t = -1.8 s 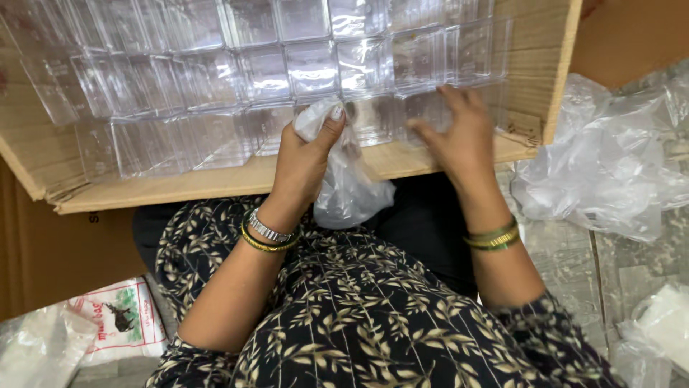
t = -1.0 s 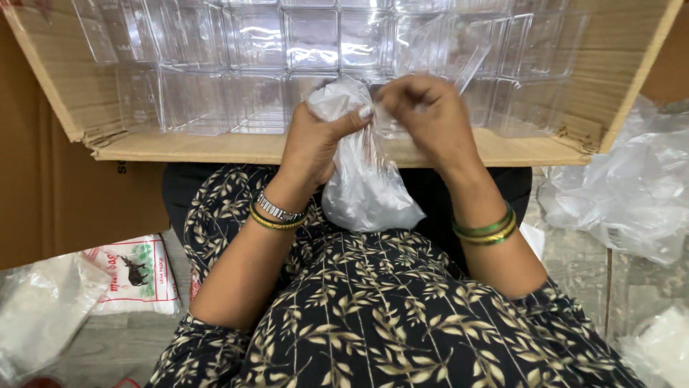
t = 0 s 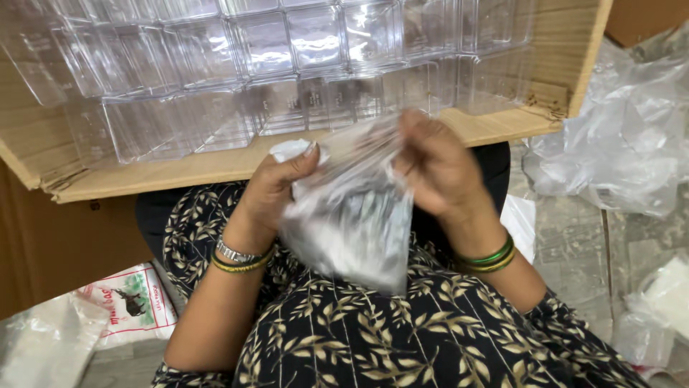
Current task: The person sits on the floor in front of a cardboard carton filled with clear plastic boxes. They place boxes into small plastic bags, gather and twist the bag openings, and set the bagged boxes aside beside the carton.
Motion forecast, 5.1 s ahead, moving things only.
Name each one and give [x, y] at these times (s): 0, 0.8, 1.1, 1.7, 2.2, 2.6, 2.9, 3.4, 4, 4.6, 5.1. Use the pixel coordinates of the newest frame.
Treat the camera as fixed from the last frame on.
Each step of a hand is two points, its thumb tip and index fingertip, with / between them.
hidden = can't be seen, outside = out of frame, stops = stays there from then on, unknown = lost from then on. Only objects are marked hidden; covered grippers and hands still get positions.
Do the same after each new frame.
bunch of small plastic bags: [323, 221] [295, 177] [329, 187] [372, 200] [354, 167] [334, 148] [346, 156] [444, 227] [240, 223] [206, 218] [165, 240]
small clear plastic bag: [361, 199] [320, 119] [344, 128] [435, 258] [554, 155] hidden hidden hidden hidden hidden hidden
clear plastic box: hidden [322, 120] [344, 128] [440, 242] [557, 153] hidden hidden hidden hidden hidden hidden
clear plastic box: hidden hidden hidden hidden [401, 92] [493, 102] [528, 123] [675, 186] [496, 117] [367, 83] [355, 93]
clear plastic box: hidden hidden hidden hidden hidden hidden hidden hidden hidden [139, 122] [95, 146]
left hand: [305, 147]/[318, 151] [295, 84]/[289, 82] [307, 93]/[309, 94] [404, 144]/[395, 145] [382, 91]/[369, 92] [441, 96]/[438, 80] [465, 123]/[470, 103] [539, 203]/[532, 145] [210, 150]/[200, 132] [178, 134]/[155, 142] [108, 177]/[104, 172]
right hand: [412, 122]/[401, 137] [360, 87]/[339, 64] [385, 86]/[385, 52] [458, 218]/[438, 216] [542, 166]/[565, 154] [564, 138]/[591, 91] [646, 173]/[656, 85] [641, 220]/outside [528, 89]/[523, 67] [354, 62]/[364, 29] [150, 92]/[93, 14]

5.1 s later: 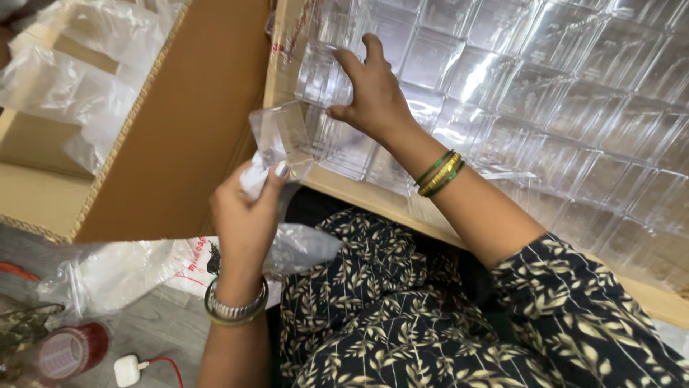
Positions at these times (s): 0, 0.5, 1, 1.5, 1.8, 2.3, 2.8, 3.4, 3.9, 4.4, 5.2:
bunch of small plastic bags: [285, 237] [281, 279] [305, 272] [403, 254] [446, 342] [471, 345] [351, 197] [353, 185] [281, 145] [302, 156] [357, 205]
clear plastic box: [490, 194] [490, 194] [490, 194] [490, 194] [490, 194] [490, 194] [459, 189] hidden hidden hidden hidden
clear plastic box: [285, 140] [305, 190] [336, 197] [432, 173] [557, 321] outside hidden hidden hidden hidden hidden
clear plastic box: [328, 75] [405, 79] [492, 130] [601, 201] [618, 343] outside hidden hidden hidden hidden hidden
clear plastic box: hidden hidden hidden hidden hidden hidden hidden hidden [333, 24] [349, 16] [511, 175]
left hand: [282, 168]/[275, 160] [270, 216]/[293, 199] [307, 207]/[316, 179] [434, 180]/[428, 146] [532, 322]/[539, 277] [553, 329]/[551, 302] [457, 164]/[459, 153] [410, 83]/[385, 65] [351, 55]/[305, 19] [370, 56]/[323, 23] [472, 197]/[477, 166]
right hand: [333, 115]/[338, 49] [444, 64]/[393, 89] [518, 95]/[488, 127] [650, 186]/[583, 199] [672, 326]/[589, 287] outside [663, 375]/[652, 383] outside [585, 149]/[595, 135] [394, 45]/outside [529, 234]/[550, 175]

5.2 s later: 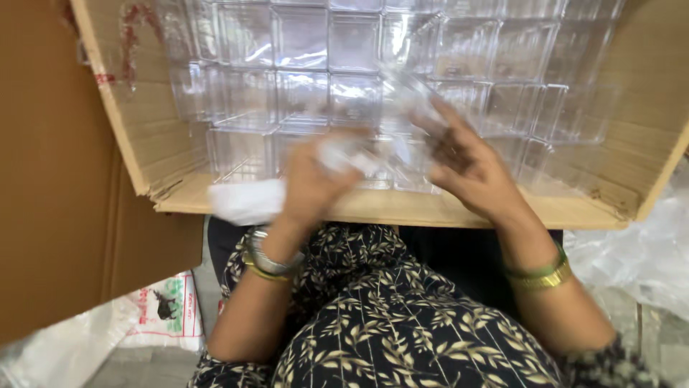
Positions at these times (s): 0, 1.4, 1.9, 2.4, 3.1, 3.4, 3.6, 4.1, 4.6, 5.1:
bunch of small plastic bags: [264, 199] hidden hidden [238, 82] [404, 182] [399, 209] [406, 240] [400, 326] [406, 291] [421, 281]
row of clear plastic boxes: hidden hidden hidden [409, 98] [397, 109] stops
small clear plastic bag: hidden hidden hidden hidden hidden hidden hidden hidden [436, 276] [451, 263]

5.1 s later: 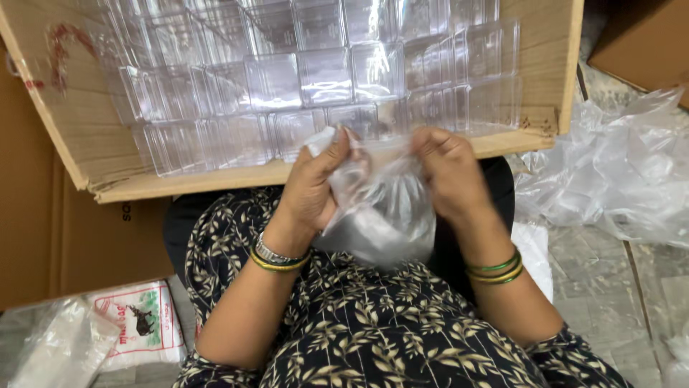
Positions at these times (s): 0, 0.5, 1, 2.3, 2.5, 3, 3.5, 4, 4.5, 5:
bunch of small plastic bags: [361, 216] [355, 160] [360, 175] [387, 215] [382, 218] [393, 209] [359, 227] [365, 227] [326, 162] [333, 180]
small clear plastic bag: [388, 194] [377, 83] [408, 93] [557, 204] [560, 187] hidden hidden hidden hidden hidden
clear plastic box: [375, 73] [374, 76] [410, 91] [563, 205] [566, 188] hidden hidden hidden hidden hidden
small clear plastic bag: hidden hidden hidden hidden hidden hidden [380, 218] [384, 186] [341, 97] [366, 93]
clear plastic box: hidden hidden hidden [326, 76] [326, 76] [326, 76] [326, 76] [326, 76] [335, 86] [368, 101]
left hand: [343, 134]/[358, 146] [352, 58]/[332, 49] [366, 67]/[369, 63] [406, 158]/[409, 149] [402, 166]/[407, 153] [423, 175]/[413, 172] [376, 188]/[367, 186] [334, 144]/[350, 148] [309, 75]/[296, 65] [323, 75]/[330, 73]
right hand: [425, 122]/[418, 143] [389, 54]/[393, 13] [444, 63]/[440, 29] [576, 218]/[587, 217] [584, 203]/[608, 207] [441, 195]/[448, 178] [399, 178]/[400, 170] [412, 101]/[396, 113] [350, 63]/[341, 43] [398, 63]/[391, 32]

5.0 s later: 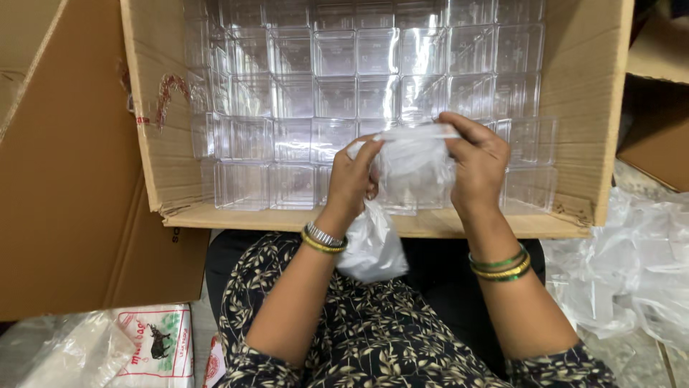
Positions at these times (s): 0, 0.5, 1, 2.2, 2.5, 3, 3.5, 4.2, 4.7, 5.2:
bunch of small plastic bags: [371, 237] [378, 287] [403, 317] [424, 270] [376, 273] [380, 280] [362, 240] [362, 252] [375, 305] [404, 308]
small clear plastic bag: [415, 164] [438, 230] [488, 325] hidden hidden hidden hidden hidden hidden hidden
clear plastic box: [416, 170] [435, 227] [482, 308] hidden hidden hidden hidden hidden hidden hidden
small clear plastic bag: hidden hidden hidden hidden [400, 258] [395, 261] [398, 195] [413, 187] [420, 246] [463, 303]
clear plastic box: hidden hidden hidden hidden hidden hidden [400, 195] [415, 193] [435, 250] [464, 285]
left hand: [378, 143]/[382, 141] [411, 195]/[416, 186] [471, 246]/[456, 259] [446, 249]/[439, 234] [386, 234]/[379, 226] [366, 213]/[379, 220] [376, 178]/[367, 182] [375, 177]/[383, 181] [408, 205]/[415, 218] [449, 237]/[436, 253]
right hand: [448, 143]/[445, 116] [482, 217]/[471, 176] [519, 310]/[479, 285] [437, 267]/[447, 247] [424, 248]/[425, 236] [414, 228]/[413, 231] [420, 174]/[426, 166] [442, 183]/[442, 158] [482, 216]/[456, 192] [506, 262]/[464, 244]

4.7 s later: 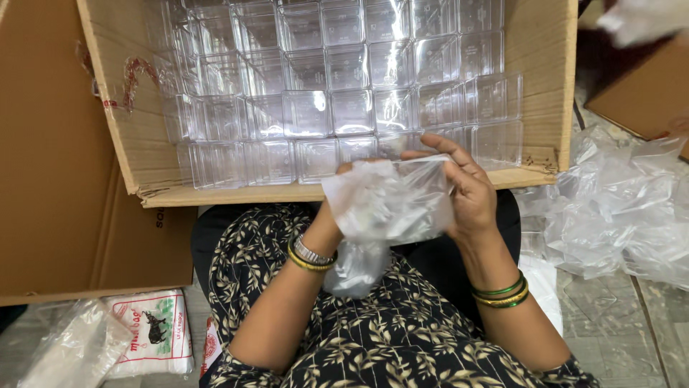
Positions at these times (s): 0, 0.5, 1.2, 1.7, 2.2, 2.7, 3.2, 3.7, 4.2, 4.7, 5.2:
bunch of small plastic bags: [355, 259] [381, 256] [390, 238] [390, 221] [365, 233] [331, 224] [301, 185] [313, 173] [345, 224] [364, 263] [375, 256]
small clear plastic bag: [393, 199] [435, 246] [599, 210] hidden hidden hidden hidden hidden hidden hidden hidden
clear plastic box: [407, 202] [435, 230] [599, 213] hidden hidden hidden hidden hidden hidden hidden hidden
small clear plastic bag: hidden hidden hidden hidden [382, 222] [341, 198] [322, 146] [325, 124] [369, 169] [436, 235] [562, 224]
clear plastic box: hidden hidden hidden hidden hidden hidden hidden [321, 120] [371, 163] [430, 219] [567, 230]
left hand: [380, 162]/[387, 175] [417, 185]/[408, 203] [405, 191]/[398, 174] [393, 189]/[391, 176] [359, 196]/[349, 182] [307, 166]/[306, 163] [296, 128]/[293, 124] [291, 96]/[277, 89] [324, 133]/[338, 133] [397, 176]/[395, 196] [417, 195]/[393, 189]
right hand: [446, 162]/[423, 144] [472, 205]/[435, 194] [633, 224]/[642, 208] [654, 209]/[657, 212] [391, 201]/[393, 194] [360, 164]/[357, 164] [340, 89]/[348, 80] [336, 105]/[323, 85] [391, 130]/[368, 115] [451, 204]/[426, 176] [599, 232]/[594, 213]

